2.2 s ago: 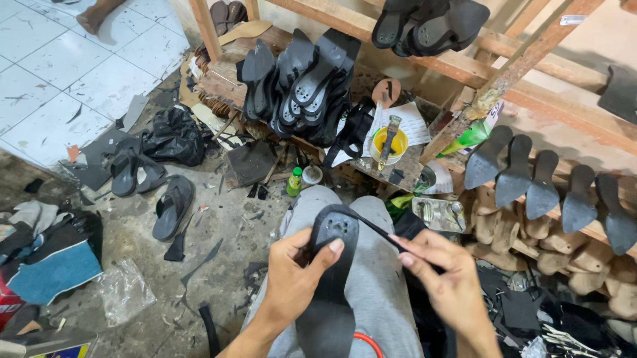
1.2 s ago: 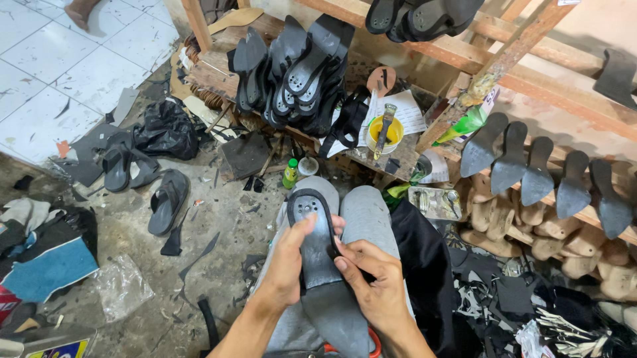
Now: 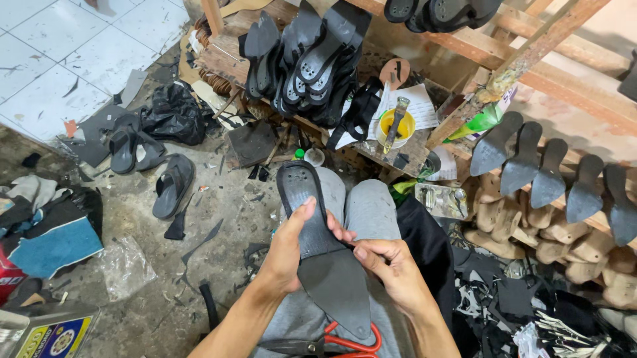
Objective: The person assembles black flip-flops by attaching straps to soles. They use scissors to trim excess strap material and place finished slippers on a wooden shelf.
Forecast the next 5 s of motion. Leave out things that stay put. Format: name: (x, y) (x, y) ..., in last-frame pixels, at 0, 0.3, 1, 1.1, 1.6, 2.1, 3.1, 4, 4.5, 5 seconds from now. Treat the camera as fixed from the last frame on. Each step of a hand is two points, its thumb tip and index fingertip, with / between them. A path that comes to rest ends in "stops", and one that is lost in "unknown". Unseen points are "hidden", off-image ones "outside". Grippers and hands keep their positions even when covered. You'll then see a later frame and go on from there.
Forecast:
black pointed shoe sole: (321, 249) (315, 237) (335, 258) (330, 259) (318, 218) (311, 203) (317, 221) (329, 243) (332, 264) (316, 235)
red-handled scissors: (326, 345) (326, 345) (326, 345) (326, 345) (326, 345) (376, 322) (407, 279) (436, 239) (485, 164) (416, 266)
black strap strip: (348, 245) (351, 241) (382, 237) (380, 236) (358, 211) (375, 217) (383, 201) (398, 212) (397, 210) (379, 196)
left hand: (307, 201)/(330, 225) (296, 195)/(322, 216) (333, 232)/(354, 248) (342, 244)/(356, 243) (336, 204)/(341, 197) (325, 189)/(332, 180) (329, 204)/(340, 196) (340, 220)/(359, 212) (346, 247)/(366, 236) (331, 219)/(347, 200)
right hand: (357, 253)/(351, 257) (359, 250)/(355, 249) (381, 249)/(368, 226) (376, 246)/(361, 223) (391, 273)/(395, 249) (377, 331)/(374, 323) (385, 290)/(397, 287) (408, 250)/(425, 246) (436, 186)/(449, 182) (405, 299)/(421, 266)

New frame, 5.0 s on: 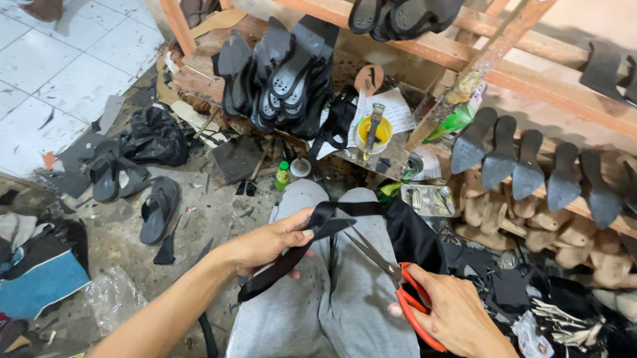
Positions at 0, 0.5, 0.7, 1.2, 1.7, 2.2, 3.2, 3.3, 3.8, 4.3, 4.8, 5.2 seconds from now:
black pointed shoe sole: (297, 254) (297, 264) (295, 265) (292, 266) (273, 228) (328, 245) (328, 245) (325, 246) (331, 243) (304, 229) (288, 216) (253, 204)
red-handled scissors: (397, 275) (372, 268) (369, 264) (362, 261) (366, 336) outside stops
left hand: (309, 236)/(325, 214) (319, 240)/(317, 193) (315, 239)/(305, 194) (315, 243)/(307, 199) (268, 211)/(288, 194) (328, 239)/(326, 220) (317, 232)/(319, 230) (318, 228)/(317, 227) (315, 239)/(324, 227) (287, 215)/(287, 225) (272, 210)/(272, 217) (232, 202)/(237, 212)
right hand: (389, 310)/(405, 274) (368, 301)/(384, 260) (362, 298)/(381, 253) (353, 292)/(378, 264) (361, 349)/(366, 347) (349, 269)/(351, 250) (329, 218)/(341, 204) (325, 218)/(336, 201) (327, 207)/(337, 186) (333, 203)/(328, 178) (309, 220)/(313, 224) (308, 258)/(303, 259)

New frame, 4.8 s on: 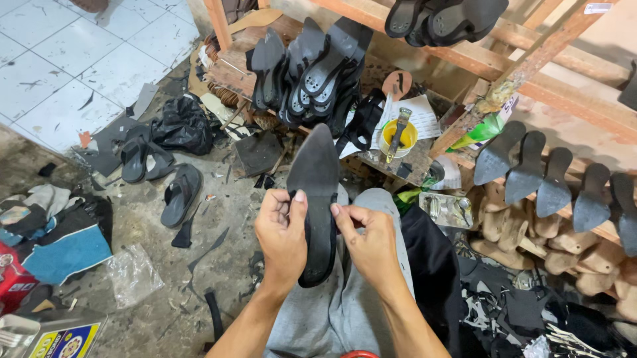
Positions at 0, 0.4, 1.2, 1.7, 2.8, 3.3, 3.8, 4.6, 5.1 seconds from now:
black pointed shoe sole: (316, 204) (282, 190) (339, 236) (333, 253) (339, 197) (320, 209) (316, 215) (332, 230) (311, 208)
left hand: (301, 196)/(301, 203) (262, 187)/(266, 197) (326, 245)/(328, 245) (326, 224)/(331, 228) (319, 217)/(337, 208) (324, 187)/(344, 178) (320, 184)/(342, 176) (330, 203)/(334, 196) (306, 192)/(307, 185)
right hand: (336, 209)/(337, 214) (330, 247)/(325, 248) (371, 207)/(361, 210) (353, 207)/(349, 186) (361, 252)/(350, 243) (334, 268)/(330, 257) (330, 270)/(326, 254) (344, 226)/(340, 237) (336, 258)/(332, 271)

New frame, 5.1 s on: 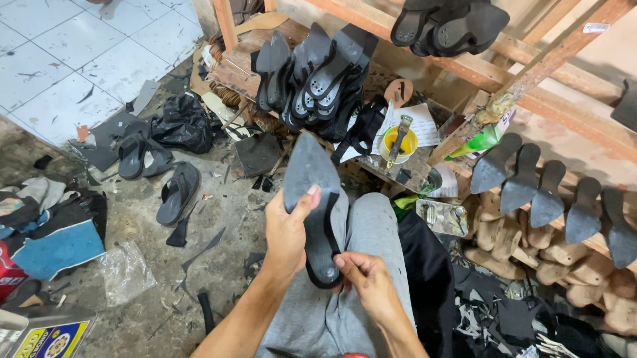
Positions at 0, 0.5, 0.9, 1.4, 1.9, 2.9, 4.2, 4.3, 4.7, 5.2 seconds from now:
black pointed shoe sole: (316, 209) (331, 279) (326, 273) (326, 242) (311, 226) (297, 217) (313, 189) (311, 202) (312, 200) (325, 213)
left hand: (312, 192)/(313, 185) (313, 222)/(334, 225) (343, 248)/(346, 252) (324, 217)/(333, 211) (304, 205)/(309, 201) (275, 193)/(288, 197) (281, 173)/(238, 150) (281, 177)/(289, 163) (297, 182)/(295, 172) (314, 196)/(310, 188)
right hand: (338, 259)/(333, 272) (400, 225)/(396, 230) (365, 210)/(361, 217) (345, 216)/(337, 204) (335, 238)/(325, 246) (312, 240)/(311, 237) (378, 232)/(363, 229) (367, 239)/(354, 237) (338, 245)/(335, 243) (338, 220)/(340, 213)

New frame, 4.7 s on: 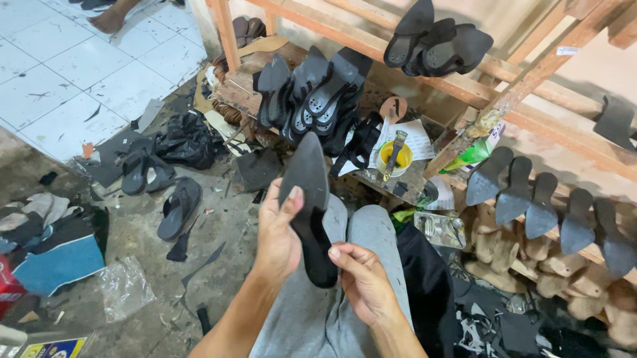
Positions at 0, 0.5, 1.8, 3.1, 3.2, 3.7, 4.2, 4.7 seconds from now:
black pointed shoe sole: (311, 209) (324, 222) (461, 113) hidden hidden hidden hidden (481, 62)
long black strap strip: hidden hidden hidden (384, 214) (384, 214) (385, 210) (465, 163) (520, 213)
left hand: (296, 192)/(294, 183) (312, 204)/(308, 197) (346, 214)/(358, 209) (301, 207)/(305, 198) (317, 200)/(322, 194) (355, 189)/(362, 185) (417, 216)/(419, 179) (372, 237)/(369, 241)
right hand: (335, 252)/(332, 250) (336, 228)/(337, 222) (438, 154)/(457, 135) (418, 301)/(413, 295) (405, 293)/(400, 288) (375, 232)/(375, 229) (439, 223)/(434, 211) outside

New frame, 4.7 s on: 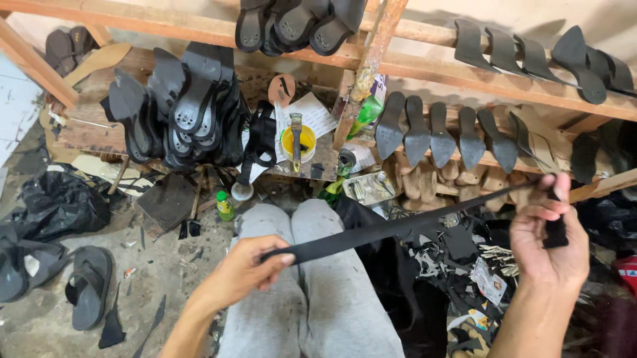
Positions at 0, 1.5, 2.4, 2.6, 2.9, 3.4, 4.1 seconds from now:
long black strap strip: (398, 227) (504, 174) (504, 129) (503, 137) (500, 150) (513, 145) hidden
black pointed shoe sole: (472, 47) (472, 47) (494, 50) (465, 63) (451, 64) (421, 118) (326, 216)
black pointed shoe sole: (505, 52) (505, 52) (520, 48) (502, 56) (493, 58) (542, 38) (490, 48)
left hand: (291, 259)/(291, 263) (302, 231)/(310, 223) (394, 164)/(404, 160) (490, 67)/(484, 83) (464, 80)/(463, 88) (426, 131)/(435, 133) (308, 230)/(328, 213)
right hand: (566, 192)/(565, 172) (514, 106)/(531, 91) (529, 103)/(528, 75) (513, 107)/(510, 77) (504, 117)/(520, 67) (553, 89)/(562, 66) (339, 236)/(318, 247)

